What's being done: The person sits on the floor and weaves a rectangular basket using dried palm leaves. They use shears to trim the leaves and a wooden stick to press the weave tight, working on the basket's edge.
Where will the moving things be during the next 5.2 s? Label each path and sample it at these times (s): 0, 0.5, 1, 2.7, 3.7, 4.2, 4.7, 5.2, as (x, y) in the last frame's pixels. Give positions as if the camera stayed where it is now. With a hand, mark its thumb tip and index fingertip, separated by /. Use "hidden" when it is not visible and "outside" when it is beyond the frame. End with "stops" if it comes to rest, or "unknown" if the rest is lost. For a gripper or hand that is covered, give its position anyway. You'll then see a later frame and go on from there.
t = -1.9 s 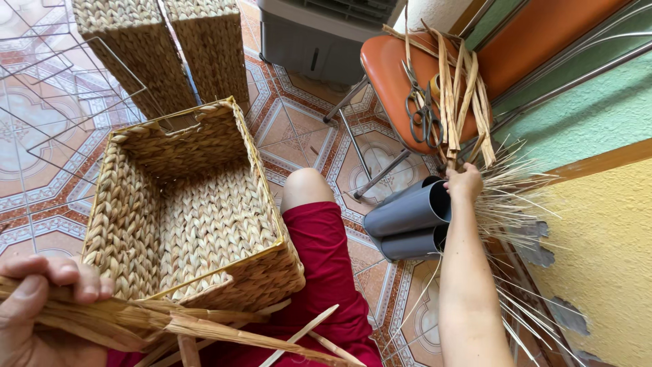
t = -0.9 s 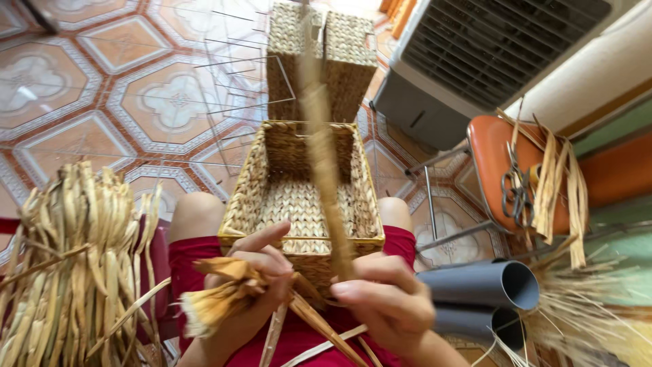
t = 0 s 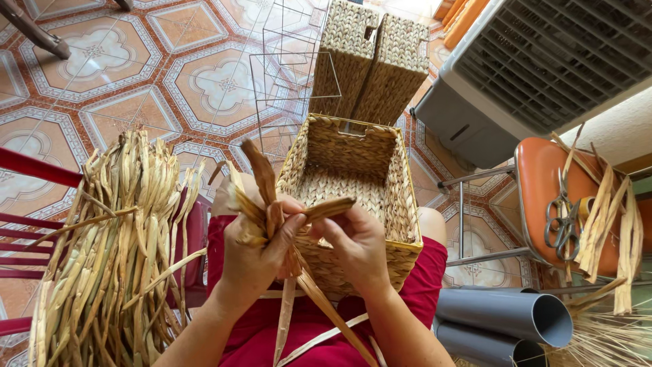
rectangular woven basket: (346, 189) (346, 189) (346, 189) (346, 189) (346, 189) (346, 189) (377, 188) (366, 161)
bunch of dried leaf strips: (270, 224) (258, 217) (253, 207) hidden (98, 319) (288, 207) (301, 191) (295, 197)
long dried leaf strip: (324, 209) (300, 190) (293, 196) (413, 177) (486, 265) hidden hidden hidden
left hand: (301, 220)/(299, 213) (287, 210)/(274, 200) (278, 204)/(272, 197) unknown
right hand: (322, 221)/(318, 210) (301, 200)/(295, 194) (293, 194)/(295, 188) (588, 181)/(583, 175) outside (440, 184)/(451, 161) (431, 218)/(444, 185) (406, 207)/(415, 177)

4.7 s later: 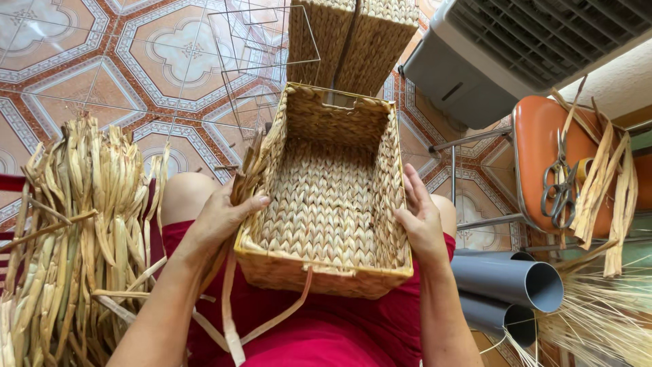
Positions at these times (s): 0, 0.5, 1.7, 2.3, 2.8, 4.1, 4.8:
rectangular woven basket: (326, 194) (308, 161) (286, 159) stops
bunch of dried leaf strips: (236, 209) (236, 210) (240, 249) (257, 265) (266, 258) (258, 244) (263, 251)
large black shears: hidden hidden (569, 171) (336, 214) (335, 211) (302, 258) (317, 244)
pointed dried leaf strip: hidden hidden hidden hidden hidden (286, 241) (301, 257)
left hand: (264, 200)/(261, 182) (248, 207)/(239, 193) (258, 241)/(258, 230) (284, 266)/(286, 257) (286, 254)/(289, 249) (280, 244)/(278, 238) (283, 256)/(291, 246)
right hand: (395, 212)/(406, 168) (368, 194)/(374, 157) (547, 178)/(568, 163) (305, 228)/(323, 201) (316, 222)/(325, 202) (292, 274)/(293, 247) (306, 269)/(292, 243)

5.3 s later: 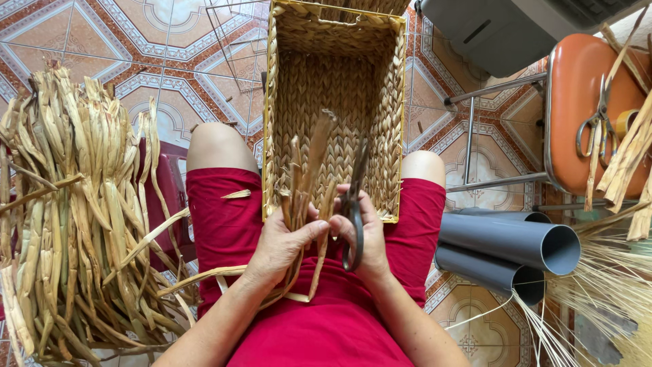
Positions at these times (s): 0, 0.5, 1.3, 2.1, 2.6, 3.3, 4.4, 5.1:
bunch of dried leaf strips: (295, 214) (290, 208) (284, 204) (291, 203) (284, 202) (223, 199) (255, 211) (290, 216)
large black shears: (354, 204) (362, 193) (327, 229) (333, 221) (340, 222) (597, 143) (400, 118) (359, 161)
pointed dried leaf strip: (324, 232) (318, 231) (318, 229) (324, 228) (320, 230) (434, 109) (338, 170) (340, 120)
wide dried leaf strip: hidden hidden hidden hidden hidden hidden (280, 144) (328, 191)
left hand: (320, 223)/(316, 213) (311, 214)/(313, 209) (305, 203)/(303, 199) (314, 210)/(311, 204) (308, 207)/(307, 202) (230, 189)/(245, 183) (272, 198)/(271, 191) (310, 216)/(306, 212)
right hand: (333, 219)/(341, 191) (342, 205)/(345, 181) (318, 246)/(312, 225) (322, 237)/(320, 220) (322, 241)/(325, 221) (636, 124)/(638, 104) (378, 122)/(397, 93) (330, 174)/(345, 163)

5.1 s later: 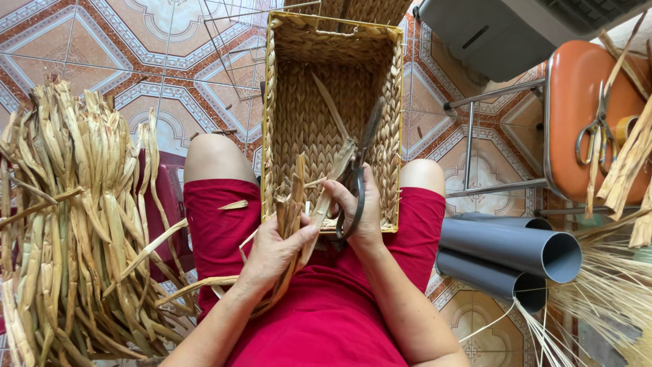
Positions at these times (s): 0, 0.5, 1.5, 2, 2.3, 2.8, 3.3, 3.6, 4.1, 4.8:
bunch of dried leaf strips: (288, 224) (289, 224) (267, 217) (265, 218) (273, 218) (281, 220) (281, 220) (278, 220) (269, 214) (281, 219)
large black shears: (357, 168) (348, 178) (316, 222) (314, 228) (318, 229) (326, 228) (334, 222) (336, 216) (324, 229) (327, 227)
wide dried leaf strip: (326, 199) (313, 235) (299, 221) (299, 222) (306, 226) (314, 227) (312, 228) (321, 233) (307, 230) (314, 239)
left hand: (308, 224)/(304, 220) (314, 229)/(311, 224) (285, 201)/(285, 199) (285, 203)/(284, 200) (297, 211)/(297, 209) (308, 220)/(308, 218) (307, 218)/(305, 215) (295, 222)/(300, 214) (297, 214)/(290, 199) (305, 219)/(299, 205)
right hand: (328, 182)/(342, 171) (320, 196)/(332, 173) (298, 256)/(315, 211) (296, 255)/(307, 219) (301, 251)/(309, 216) (312, 241)/(311, 218) (317, 240)/(319, 221) (326, 242)/(313, 226) (318, 249)/(313, 229) (319, 241)/(314, 231)

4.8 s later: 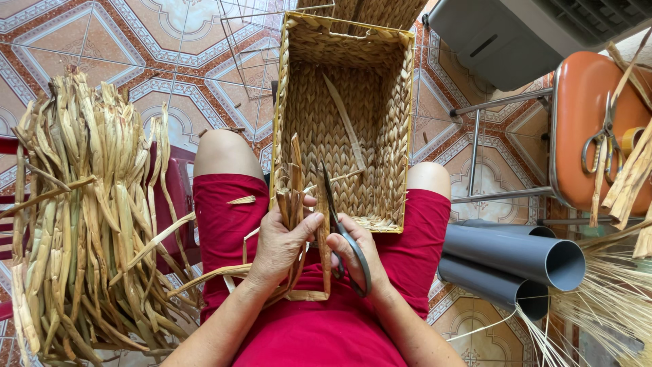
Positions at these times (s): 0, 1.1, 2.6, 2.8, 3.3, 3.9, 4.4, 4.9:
bunch of dried leaf strips: (291, 214) (290, 215) (269, 208) (286, 216) (293, 221) (303, 227) (280, 209) (279, 209)
large black shears: (336, 224) (378, 210) (385, 142) (368, 163) (368, 176) (382, 165) (326, 218) (324, 223)
wide dried leaf strip: (324, 234) (319, 239) (298, 94) stops
brown dried leaf strip: hidden hidden (285, 188) (309, 193) (332, 220) (331, 222) (308, 211) (309, 209)
left hand: (315, 215)/(310, 202) (316, 219)/(315, 209) (285, 202)/(287, 193) (303, 209)/(304, 197) (318, 219)/(319, 214) (323, 232)/(322, 232) (302, 201)/(304, 204) (303, 203)/(305, 206)
right hand: (329, 237)/(323, 228) (368, 231)/(364, 213) (365, 153)/(375, 135) (350, 174)/(355, 154) (342, 199)/(347, 170) (357, 179)/(363, 161) (312, 250)/(323, 209) (308, 248)/(317, 212)

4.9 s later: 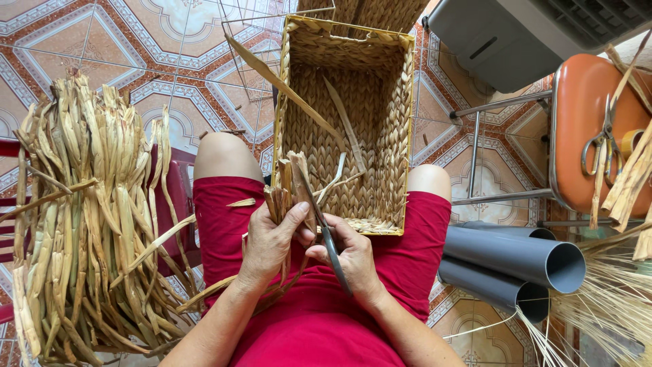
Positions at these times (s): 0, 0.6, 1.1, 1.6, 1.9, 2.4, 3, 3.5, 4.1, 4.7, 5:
bunch of dried leaf strips: (279, 212) (288, 215) (289, 216) (290, 216) (291, 218) (297, 226) (282, 211) (289, 212) (296, 216) (292, 212) (285, 210)
large black shears: (324, 226) (330, 226) (344, 213) (335, 217) (360, 199) (390, 170) (326, 227) (332, 227) (339, 223) (348, 216) (343, 222)
brown dried leaf strip: (309, 212) (317, 219) (319, 219) (323, 237) (320, 241) (322, 246) (316, 235) (321, 235) (327, 237) (321, 242) (316, 240)
left hand: (303, 206)/(305, 209) (314, 215)/(316, 219) (312, 217)/(321, 213) (310, 221)/(323, 207) (319, 224)/(321, 216) (321, 229)/(320, 225) (305, 206)/(305, 200) (313, 211)/(309, 205) (320, 217)/(319, 212) (312, 211)/(313, 200) (307, 209)/(308, 201)
right hand: (308, 252)/(317, 215) (317, 242)/(319, 217) (327, 235)/(330, 212) (329, 244)/(315, 233) (335, 222)/(340, 197) (360, 185)/(365, 164) (320, 251)/(315, 226) (324, 246)/(318, 227) (330, 237)/(324, 223) (327, 239)/(327, 217) (326, 243)/(329, 220)

